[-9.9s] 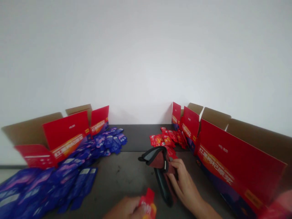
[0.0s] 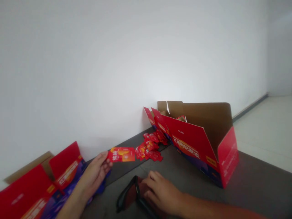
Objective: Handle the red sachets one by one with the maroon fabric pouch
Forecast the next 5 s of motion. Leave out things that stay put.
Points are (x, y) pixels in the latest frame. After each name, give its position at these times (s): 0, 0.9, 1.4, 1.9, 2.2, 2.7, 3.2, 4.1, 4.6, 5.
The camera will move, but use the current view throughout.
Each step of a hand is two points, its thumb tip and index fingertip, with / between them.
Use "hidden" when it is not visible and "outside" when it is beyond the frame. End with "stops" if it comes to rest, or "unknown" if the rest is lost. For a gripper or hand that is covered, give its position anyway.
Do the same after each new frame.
maroon pouch with black trim: (136, 196) (134, 205) (136, 208) (143, 193) (146, 190) (144, 194) (146, 192) (159, 197) (176, 216) outside
red and orange sachet: (122, 155) (142, 148) (141, 151) stops
left hand: (109, 154)/(109, 155) (150, 144)/(151, 145) (147, 151)/(148, 154) unknown
right hand: (147, 196)/(144, 189) (138, 214)/(141, 205) (144, 213)/(141, 202) (150, 189)/(144, 186) (151, 186)/(146, 182) (148, 189)/(143, 184) (149, 194)/(145, 185) (163, 199)/(160, 184) outside/(180, 204) unknown

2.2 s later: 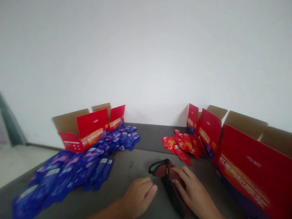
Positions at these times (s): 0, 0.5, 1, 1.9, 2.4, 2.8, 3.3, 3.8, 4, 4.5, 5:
maroon pouch with black trim: (169, 178) (165, 179) (167, 179) (187, 197) outside outside outside hidden hidden outside outside
left hand: (167, 195)/(159, 198) (150, 182)/(144, 189) (151, 187)/(144, 193) (148, 179)/(143, 189) (148, 180)/(142, 189) (148, 181)/(142, 189) (149, 182)/(141, 189) stops
right hand: (175, 179)/(170, 172) (172, 179)/(167, 171) (168, 182)/(167, 173) (193, 204)/(192, 188) outside unknown

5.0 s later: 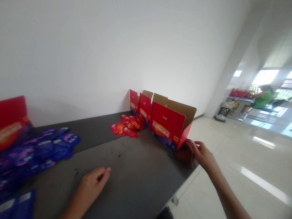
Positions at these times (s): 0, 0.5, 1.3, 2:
left hand: (109, 170)/(99, 183) (109, 169)/(101, 183) (114, 177)/(108, 184) (115, 178)/(108, 185)

